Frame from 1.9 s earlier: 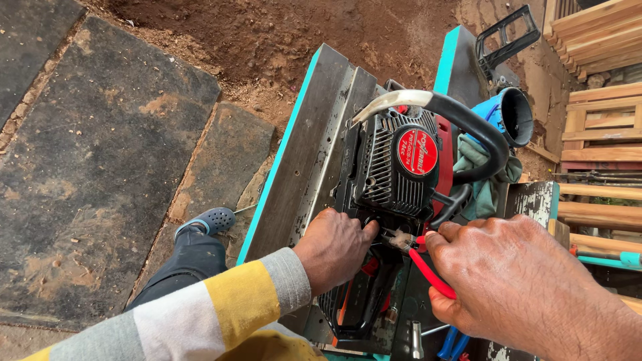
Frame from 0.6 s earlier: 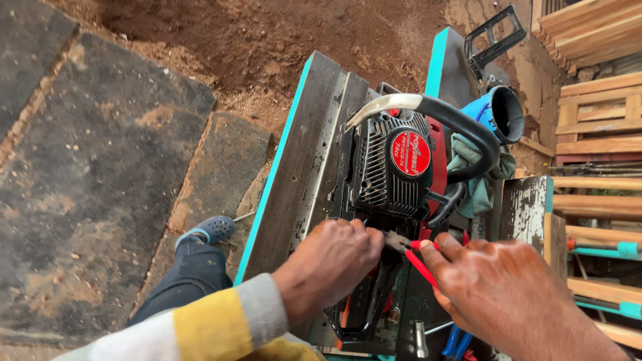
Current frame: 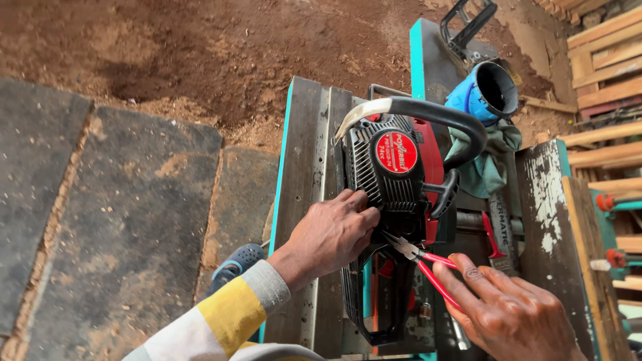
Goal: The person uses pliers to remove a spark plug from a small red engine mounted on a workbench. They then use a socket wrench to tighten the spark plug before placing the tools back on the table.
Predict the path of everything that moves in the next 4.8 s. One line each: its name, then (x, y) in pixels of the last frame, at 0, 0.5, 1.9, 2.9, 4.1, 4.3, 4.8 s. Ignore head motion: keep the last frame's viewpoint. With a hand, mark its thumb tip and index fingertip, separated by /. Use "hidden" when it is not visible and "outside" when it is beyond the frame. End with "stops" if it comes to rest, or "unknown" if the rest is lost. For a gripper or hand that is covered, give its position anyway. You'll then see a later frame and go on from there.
red-handled needle-nose pliers: (418, 256) (418, 266) (407, 290) (424, 309) (440, 257) (436, 263) (438, 267)
left hand: (369, 232)/(368, 223) (383, 254)/(393, 230) (361, 253)/(363, 241) (402, 248)/(389, 273) (382, 268)/(373, 265) (382, 265)/(373, 265) (387, 271)/(372, 262)
right hand: (453, 302)/(449, 268) (457, 305)/(443, 272) (416, 330)/(432, 317) (429, 352)/(443, 336) (470, 296)/(464, 238) (463, 299)/(462, 245) (461, 306)/(465, 256)

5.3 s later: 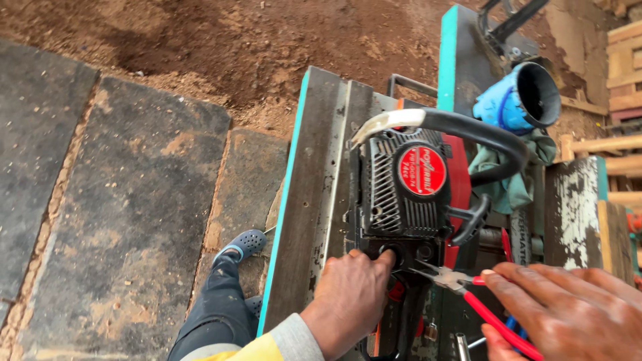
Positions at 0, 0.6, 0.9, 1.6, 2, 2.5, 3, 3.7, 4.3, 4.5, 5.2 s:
red-handled needle-nose pliers: (462, 284) (448, 266) (446, 264) (433, 252) (421, 250) (418, 256) (415, 255) (416, 254) (434, 270) (438, 274) (441, 283)
left hand: (370, 289)/(376, 264) (365, 294)/(377, 257) (365, 294)/(372, 262) (349, 284)/(354, 260) (354, 286)/(356, 260) (356, 279)/(356, 264) (361, 282)/(356, 265) (364, 283)/(354, 267) (369, 288)/(378, 253) (383, 270)/(376, 256) (394, 246)/(389, 241)
right hand: (497, 326)/(497, 274) (480, 302)/(472, 246) (478, 305)/(467, 246) (488, 276)/(449, 247) (480, 287)/(441, 251) (467, 302)/(438, 253) (454, 307)/(436, 255) (459, 310)/(446, 263) (476, 317)/(469, 280) (479, 322)/(469, 282) (469, 324)/(464, 288)

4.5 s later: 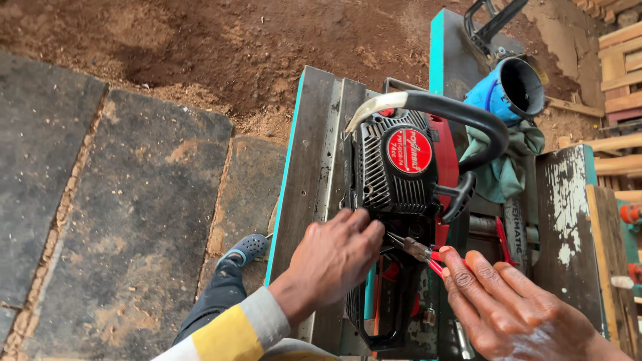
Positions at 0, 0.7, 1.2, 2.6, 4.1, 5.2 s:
red-handled needle-nose pliers: (427, 256) (427, 262) (432, 266) (429, 261) (530, 275) (530, 275)
left hand: (374, 253)/(367, 240) (384, 232)/(380, 228) (384, 227)/(380, 223) (380, 227)/(377, 217) (350, 219)/(376, 206) (351, 217)/(359, 206)
right hand: (467, 299)/(456, 262) (457, 300)/(451, 266) (459, 305)/(452, 269) (454, 294)/(451, 262) (462, 284)/(464, 281) (429, 258)/(426, 246)

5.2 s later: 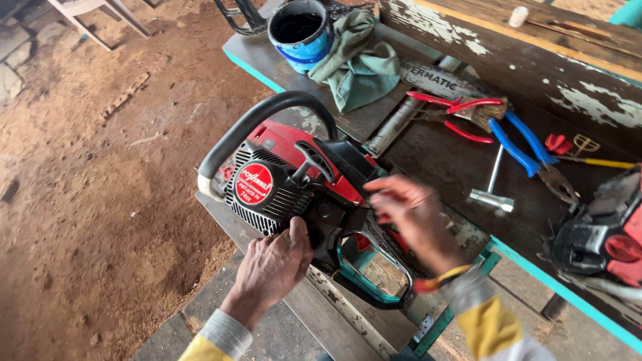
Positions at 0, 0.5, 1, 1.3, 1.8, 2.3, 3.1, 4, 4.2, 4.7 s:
red-handled needle-nose pliers: (451, 113) (451, 113) (451, 113) (451, 113) (451, 113) (439, 136) (387, 295) (360, 280) (354, 276) (340, 271)
small metal wire clip: hidden hidden (328, 226) (370, 206) (435, 177) (445, 174) (463, 167) stops
left hand: (304, 246)/(297, 236) (313, 244)/(301, 233) (314, 238)/(302, 228) (301, 248)/(302, 223) (306, 255)/(310, 233) (311, 263)/(306, 236) (309, 250)/(304, 235) stops
right hand: (378, 199)/(371, 192) (328, 208)/(324, 206) (342, 229)/(333, 230) (389, 208)/(377, 209) (448, 178)/(443, 174) (450, 143)/(464, 140) (388, 342)/(364, 353) (349, 301)/(327, 322) (341, 297)/(323, 316) (339, 309)/(345, 320)

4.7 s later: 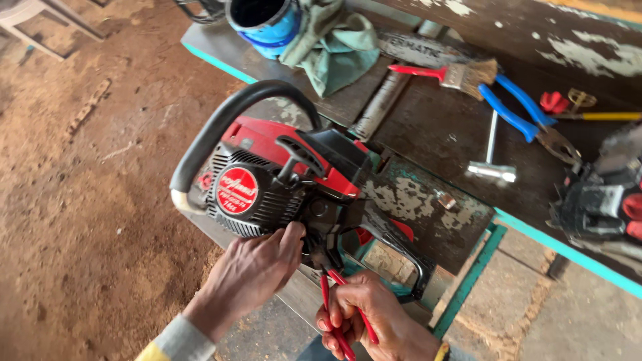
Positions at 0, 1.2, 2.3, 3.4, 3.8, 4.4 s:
red-handled needle-nose pliers: (328, 273) (236, 274) (285, 276) (253, 316) (256, 323) (259, 337)
left hand: (298, 248)/(291, 237) (379, 296)/(345, 274) (389, 265)/(353, 254) (395, 255)/(377, 244) (397, 252)/(379, 247) (401, 262)/(378, 252)
right hand: (337, 305)/(345, 316) (354, 290)/(353, 298) (360, 232)/(373, 263) (310, 229)/(303, 222) (322, 213)/(316, 215) (334, 216)/(326, 207)

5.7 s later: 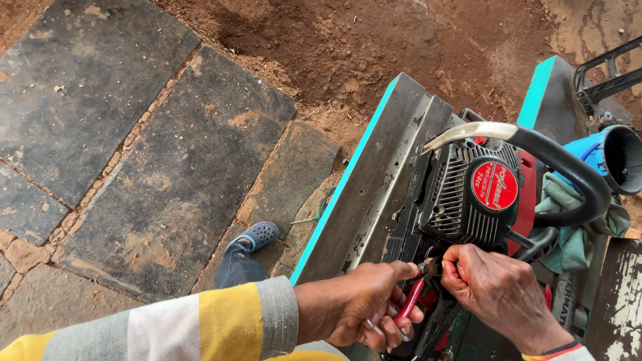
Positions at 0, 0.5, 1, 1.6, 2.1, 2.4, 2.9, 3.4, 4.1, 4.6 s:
red-handled needle-nose pliers: (422, 277) (420, 272) (415, 258) (417, 258) stops
small metal wire clip: hidden hidden (484, 329) (486, 329) (460, 323) (479, 322) (467, 260) (470, 254) (484, 320) hidden
left hand: (411, 269)/(413, 318) (408, 264)/(406, 310) (400, 249)/(395, 296) (402, 249)/(396, 297) (403, 249)/(399, 298) (404, 252)/(400, 299) (403, 255)/(401, 303) (404, 257)/(403, 304) (403, 252)/(402, 300) (403, 251)/(401, 300)
right hand: (442, 265)/(455, 261) (527, 280)/(528, 273) (500, 333)/(503, 325) (487, 332)/(493, 333) (469, 333)/(462, 321) (488, 326)/(478, 315) (480, 271)/(473, 260) (474, 260)/(474, 254) (488, 324)/(488, 320) (452, 340)/(461, 342)

